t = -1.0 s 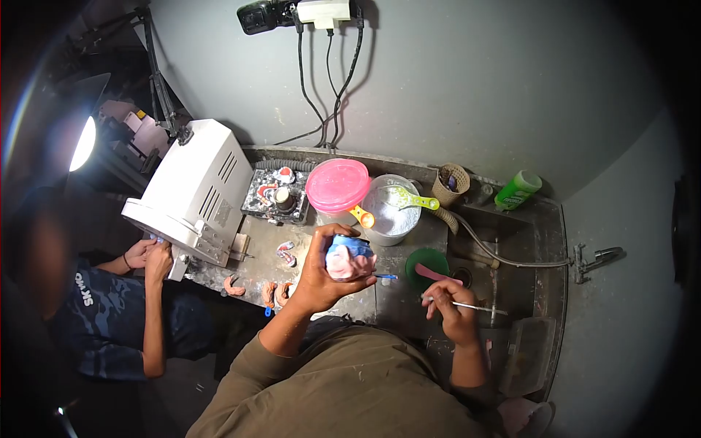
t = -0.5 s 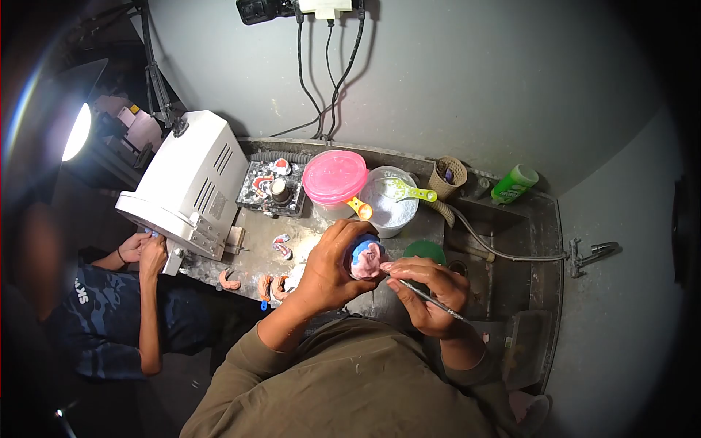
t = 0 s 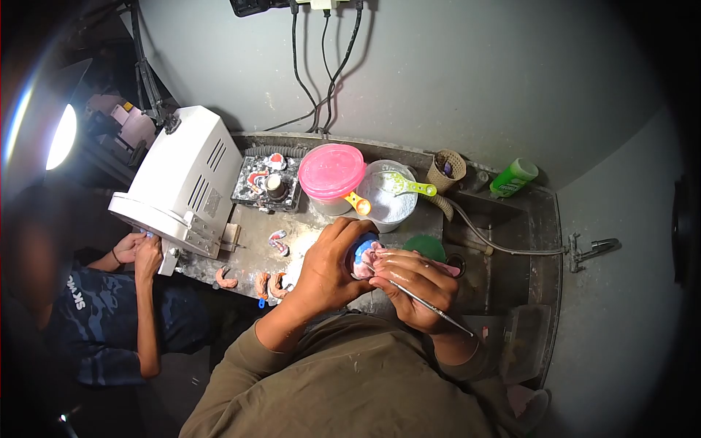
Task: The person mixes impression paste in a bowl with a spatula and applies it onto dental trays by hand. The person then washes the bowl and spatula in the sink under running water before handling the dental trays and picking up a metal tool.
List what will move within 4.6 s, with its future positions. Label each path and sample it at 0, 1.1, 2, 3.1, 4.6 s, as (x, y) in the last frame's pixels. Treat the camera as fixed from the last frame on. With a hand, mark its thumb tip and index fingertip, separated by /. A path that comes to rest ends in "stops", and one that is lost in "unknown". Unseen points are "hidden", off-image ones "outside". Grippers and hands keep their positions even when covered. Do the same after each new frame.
blue dental tray with pink impression paste: (367, 257) (348, 266) (344, 262) (343, 270) (343, 270)
thin metal dental tool: (429, 307) (460, 275) (507, 302) (382, 329) (384, 323)
left hand: (374, 277)/(371, 231) (353, 280)/(349, 259) (347, 271)/(331, 251) (375, 338)/(369, 341) (369, 334)/(363, 342)
right hand: (377, 282)/(383, 267) (435, 275)/(437, 253) (496, 320)/(504, 292) (389, 322)/(381, 322) (385, 318)/(374, 322)

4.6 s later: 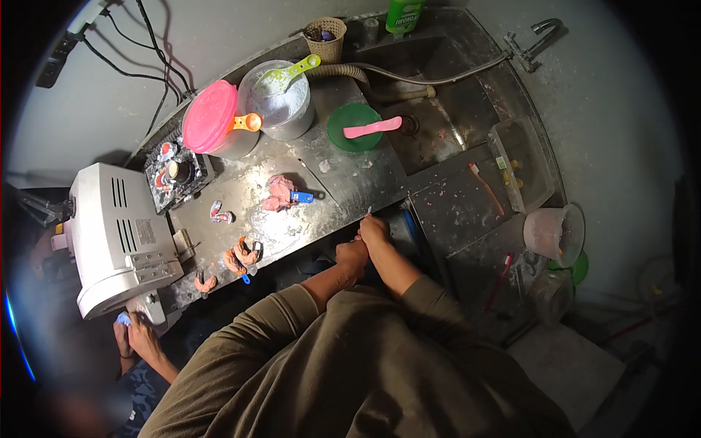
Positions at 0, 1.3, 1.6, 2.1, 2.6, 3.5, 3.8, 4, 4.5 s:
thin metal dental tool: (367, 218) (350, 209) (351, 242) (367, 250) (363, 239) (364, 255) (362, 251) (357, 242) (371, 200)
left hand: (360, 237)/(360, 248) (334, 215)/(326, 239) (335, 244)/(309, 254) (349, 257)/(321, 265) (337, 250)/(308, 259) (343, 265)/(312, 265) (336, 263)/(306, 264) (327, 252)/(297, 259) (348, 238)/(320, 241)
right hand: (365, 213)/(357, 223) (371, 198)/(371, 188) (372, 242)/(384, 242) (389, 247)/(406, 252) (388, 244)/(410, 223) (393, 256)/(409, 256) (393, 256)/(413, 245) (408, 237)/(425, 214) (367, 239)/(377, 235)

